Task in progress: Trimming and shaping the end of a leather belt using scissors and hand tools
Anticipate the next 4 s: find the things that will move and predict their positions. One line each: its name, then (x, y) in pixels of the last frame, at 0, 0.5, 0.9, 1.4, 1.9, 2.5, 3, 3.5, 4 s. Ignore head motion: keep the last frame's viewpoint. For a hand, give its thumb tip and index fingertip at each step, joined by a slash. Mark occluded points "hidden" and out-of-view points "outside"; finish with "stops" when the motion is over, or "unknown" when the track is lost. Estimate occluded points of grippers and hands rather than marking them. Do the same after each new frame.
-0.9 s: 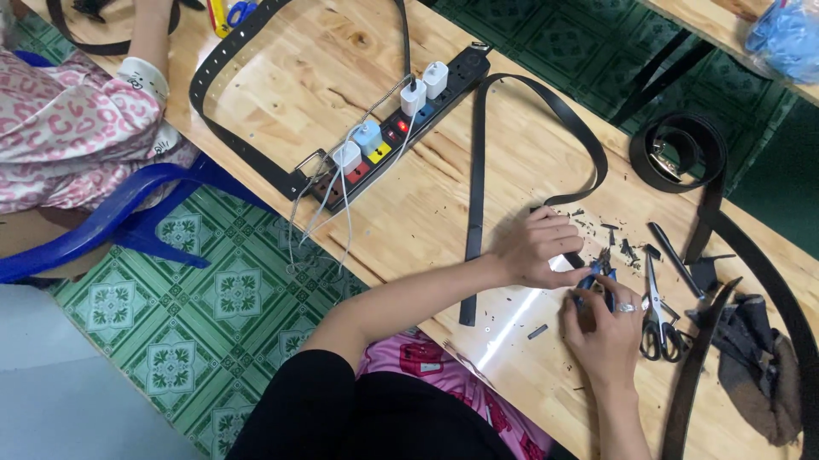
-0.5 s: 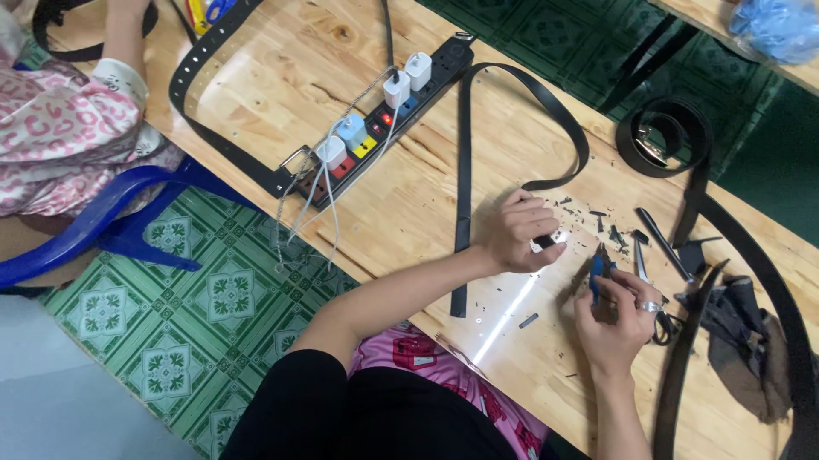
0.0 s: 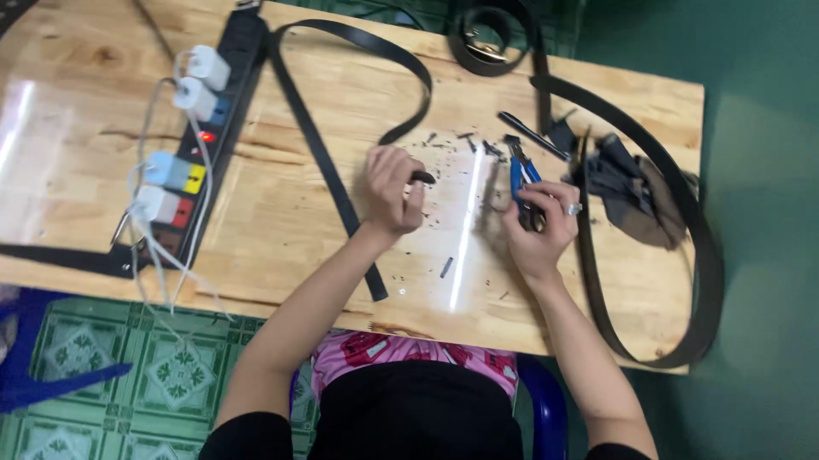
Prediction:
blue-handled cutting pliers: (521, 172) (550, 181) (588, 165) (569, 186) (550, 192) (536, 203) (589, 185) (626, 212) (644, 254)
black leather belt strap without buckle: (284, 28) (340, 14) (343, 15) (339, 16) (337, 18) (340, 19) (320, 29) (208, 54) (283, 57)
left hand: (423, 183)/(421, 181) (439, 160)/(455, 153) (444, 160)/(460, 153) (467, 176)/(478, 168) (471, 195)/(495, 191) (483, 216)/(505, 208) (451, 190)/(475, 175) (414, 185)/(418, 176) (352, 218)/(333, 180)
right hand: (512, 197)/(519, 192) (551, 201)/(558, 200) (614, 204)/(603, 182) (585, 214)/(571, 181) (561, 211)/(560, 190) (523, 210)/(545, 193) (572, 189)/(595, 188) (617, 227)/(640, 215) (633, 241)/(652, 245)

